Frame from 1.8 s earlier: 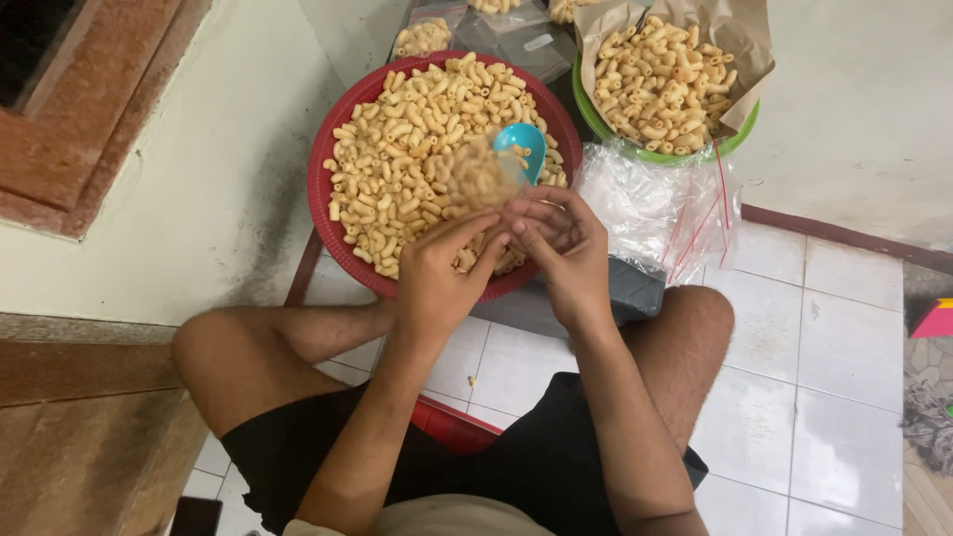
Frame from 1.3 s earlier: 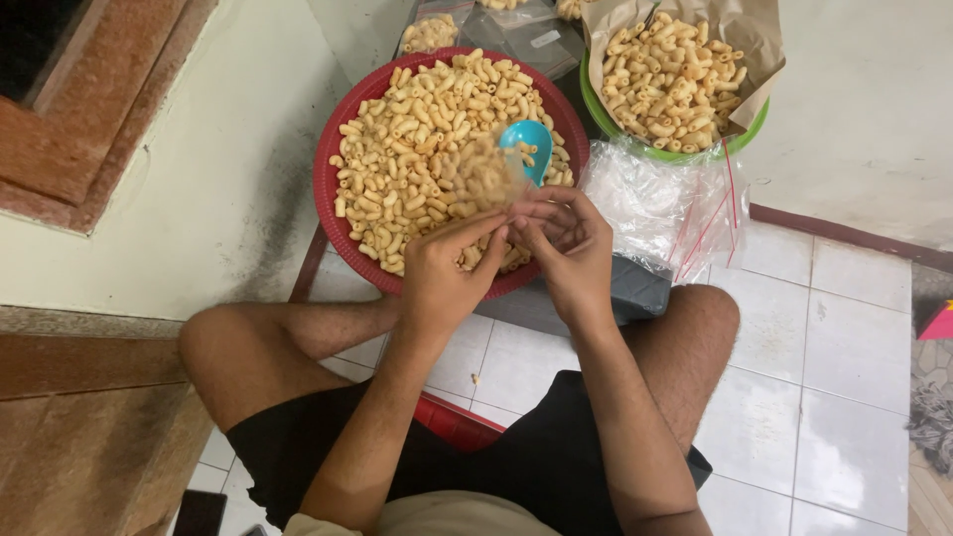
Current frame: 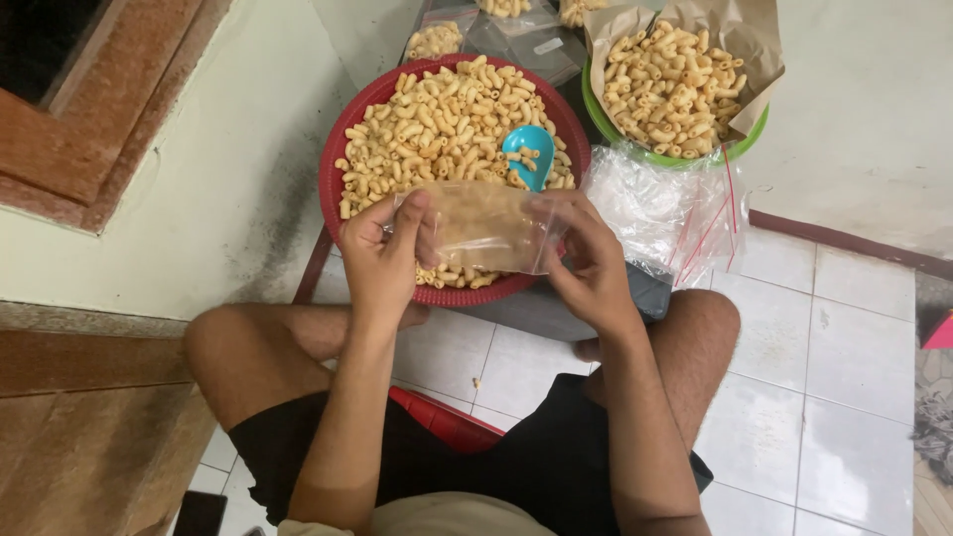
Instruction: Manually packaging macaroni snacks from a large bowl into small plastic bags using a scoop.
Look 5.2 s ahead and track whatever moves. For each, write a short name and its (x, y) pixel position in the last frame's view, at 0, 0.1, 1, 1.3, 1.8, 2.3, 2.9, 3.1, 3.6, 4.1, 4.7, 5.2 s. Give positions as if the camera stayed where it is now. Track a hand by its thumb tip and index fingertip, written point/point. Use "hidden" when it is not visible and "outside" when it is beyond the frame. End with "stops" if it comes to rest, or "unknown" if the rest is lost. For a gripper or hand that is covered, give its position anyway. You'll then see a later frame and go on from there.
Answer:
small clear zip bag: (485, 228) (481, 227) (437, 249) (434, 250) (433, 242) (413, 228) (409, 221) (412, 221) stops
blue plastic scoop: (529, 156) (529, 156) (529, 156) (532, 153) (538, 164) (436, 192) (536, 170) (529, 180) (505, 177) (461, 180) (519, 164) (511, 188)
left hand: (423, 192)/(436, 229) (415, 192)/(429, 246) (467, 273)/(445, 206) (463, 270)/(440, 205) (465, 262)/(435, 201) (460, 230)/(412, 187) (454, 228)/(408, 188) (455, 230)/(411, 189) (457, 231)/(412, 189) stops
right hand: (536, 241)/(534, 207) (532, 244)/(528, 204) (536, 230)/(549, 190) (562, 225)/(561, 196) (584, 204)/(570, 180) (528, 243)/(497, 219) (579, 206)/(565, 192) (577, 208)/(560, 198) (577, 201)/(550, 189) (552, 218)/(521, 198) (561, 205)/(545, 191) (576, 203)/(548, 195)

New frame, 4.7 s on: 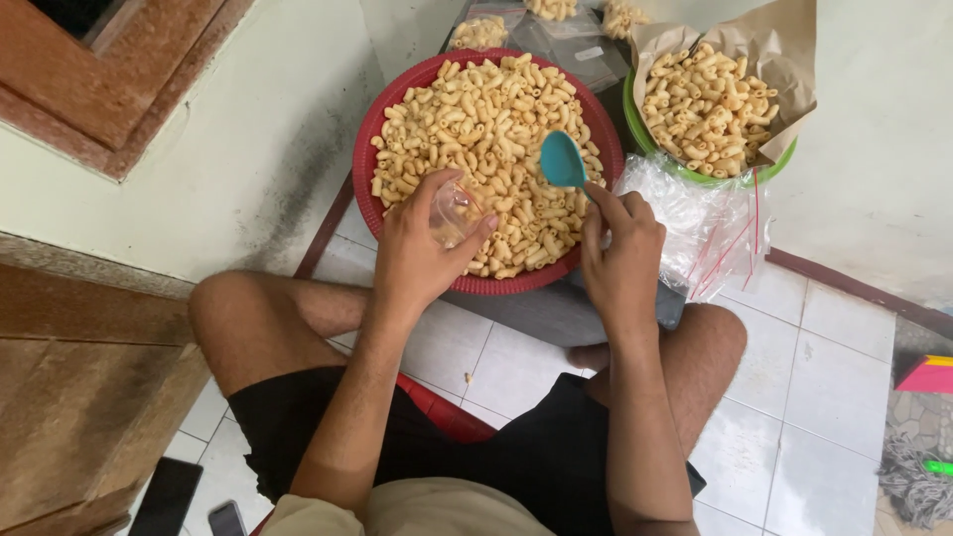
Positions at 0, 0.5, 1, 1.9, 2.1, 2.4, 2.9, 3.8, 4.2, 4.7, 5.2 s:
small clear zip bag: (457, 211) (455, 211) (457, 212) (459, 209) (456, 205) (458, 210) (453, 209) (459, 214) (458, 208) (440, 202) (410, 195)
blue plastic scoop: (564, 162) (555, 184) (556, 179) (561, 174) (560, 155) (509, 175) (562, 177) (535, 168) (513, 168) (567, 157) (480, 196)
left hand: (495, 226)/(460, 176) (497, 226)/(459, 177) (497, 225)/(461, 176) (498, 227)/(462, 171) (496, 224)/(461, 171) (491, 221)/(460, 172) (494, 227)/(460, 172) (499, 228)/(465, 175) (501, 220)/(464, 172) (487, 207)/(446, 149) (457, 191)/(411, 142)
right hand: (598, 207)/(583, 192) (613, 207)/(585, 196) (620, 204)/(597, 194) (627, 198)/(605, 189) (631, 194)/(605, 183) (580, 228)/(561, 209) (611, 204)/(595, 199) (614, 208)/(586, 193) (580, 241)/(562, 215) (621, 204)/(605, 186) (513, 239)/(512, 220)

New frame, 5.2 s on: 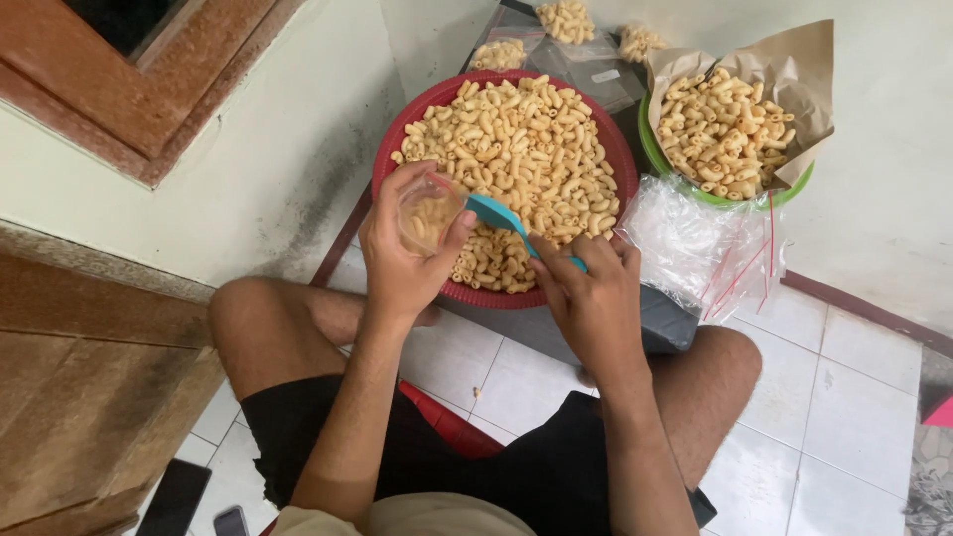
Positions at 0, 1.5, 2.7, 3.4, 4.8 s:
small clear zip bag: (429, 214) (488, 219) (502, 203) (483, 201) (505, 209)
blue plastic scoop: (497, 216) (568, 189) (556, 169) (620, 185) (583, 197)
left hand: (475, 211)/(433, 163) (525, 228)/(500, 179) (539, 210)/(508, 163) (530, 201)/(492, 153) (542, 220)/(514, 167)
right hand: (529, 259)/(529, 240) (621, 214)/(603, 214) (595, 240)/(596, 215) (630, 222)/(633, 214) (622, 220)/(612, 219)

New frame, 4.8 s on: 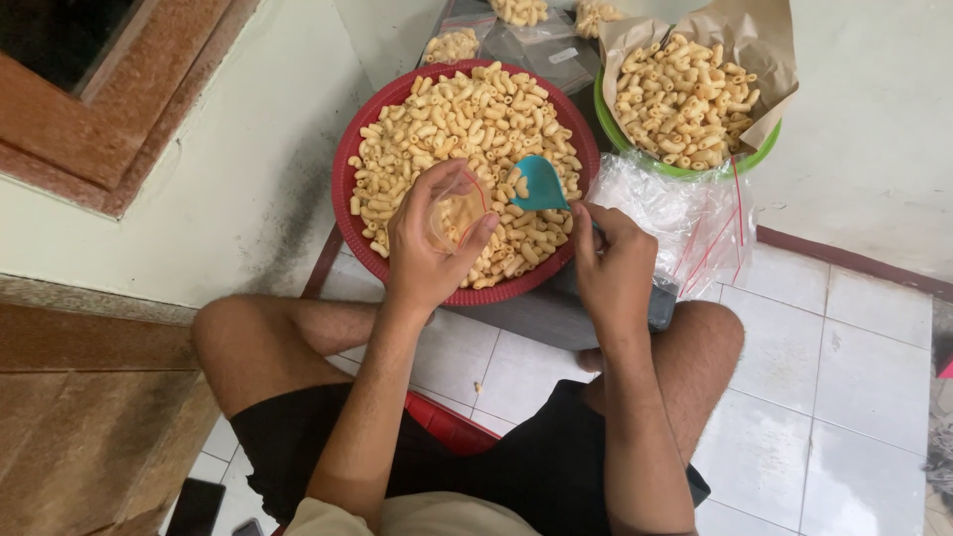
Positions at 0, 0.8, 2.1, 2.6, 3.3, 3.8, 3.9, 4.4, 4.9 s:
small clear zip bag: (457, 208) (470, 202) (444, 198) (419, 118) (416, 150) (439, 144) (442, 145) (458, 149) (462, 150)
blue plastic scoop: (541, 186) (532, 165) (547, 170) (523, 177) (527, 159) (516, 110) (496, 116) (461, 112) (556, 161)
left hand: (497, 216)/(461, 164) (512, 214)/(475, 159) (488, 203)/(459, 152) (458, 140)/(432, 67) (449, 168)/(418, 96) (469, 164)/(445, 101) (471, 162)/(444, 97) (484, 183)/(454, 97) (482, 175)/(462, 97)
right hand: (581, 206)/(573, 205) (589, 241)/(581, 215) (563, 211)/(564, 201) (547, 218)/(549, 203) (580, 177)/(571, 180) (591, 164)/(577, 151) (562, 173)/(551, 159) (505, 189)/(505, 158) (587, 209)/(591, 196)

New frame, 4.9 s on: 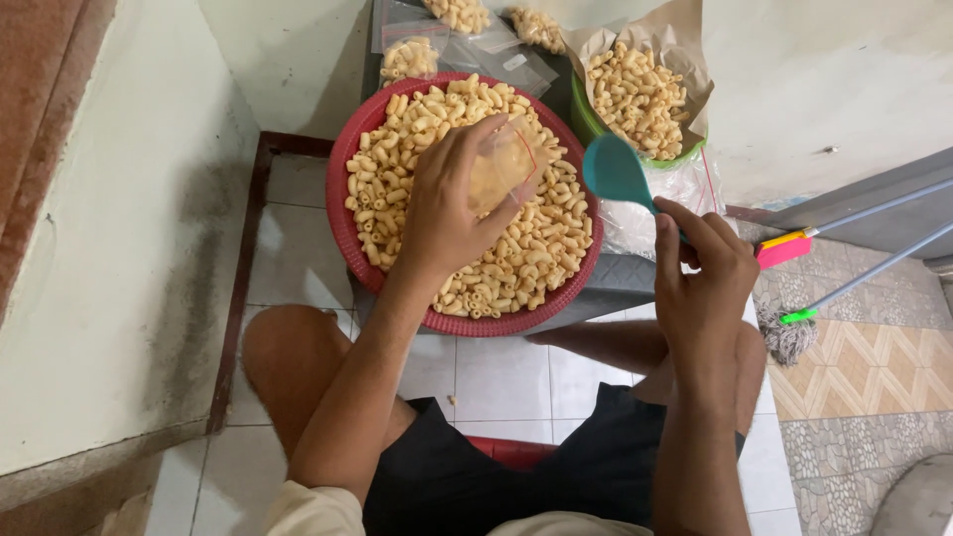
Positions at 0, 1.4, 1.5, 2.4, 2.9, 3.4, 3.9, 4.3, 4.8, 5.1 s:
blue plastic scoop: (616, 173) (570, 227) (559, 223) (591, 149) (600, 214) (586, 198) (601, 142) (581, 203) (586, 186) (608, 145)
right hand: (663, 214)/(655, 202) (620, 247)/(614, 243) (610, 241)/(605, 236) (656, 222)/(655, 199) (634, 236)/(634, 228) (665, 218)/(636, 222) (667, 217)/(657, 191) (621, 223)/(613, 222) (665, 206)/(632, 212) (686, 201)/(661, 181)

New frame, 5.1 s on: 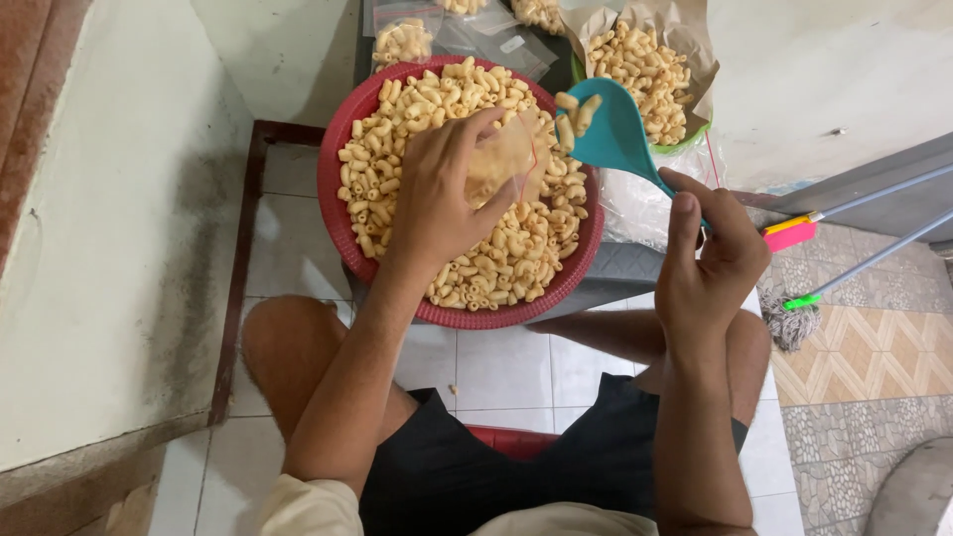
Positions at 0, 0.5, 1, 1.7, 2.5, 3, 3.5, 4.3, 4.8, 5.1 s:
small clear zip bag: (505, 161) (503, 158) (491, 143) (489, 163) (496, 160) (495, 159) (496, 155) (493, 152) stops
blue plastic scoop: (609, 130) (606, 134) (555, 196) (564, 197) (601, 149) (583, 139) (578, 132) (603, 116) (557, 196) (554, 199)
left hand: (516, 182)/(502, 111) (511, 174)/(495, 110) (504, 160)/(491, 108) (521, 175)/(487, 105) (526, 178)/(498, 101) (528, 172)/(494, 102) (510, 171)/(495, 105) (510, 166)/(493, 104) (509, 164)/(484, 98) (504, 170)/(486, 101)
right hand: (690, 189)/(664, 168) (673, 197)/(658, 178) (612, 202)/(592, 212) (629, 204)/(616, 211) (709, 187)/(677, 180) (666, 201)/(649, 187) (652, 200)/(641, 183) (660, 205)/(661, 175) (597, 218)/(590, 215) (618, 215)/(594, 213)

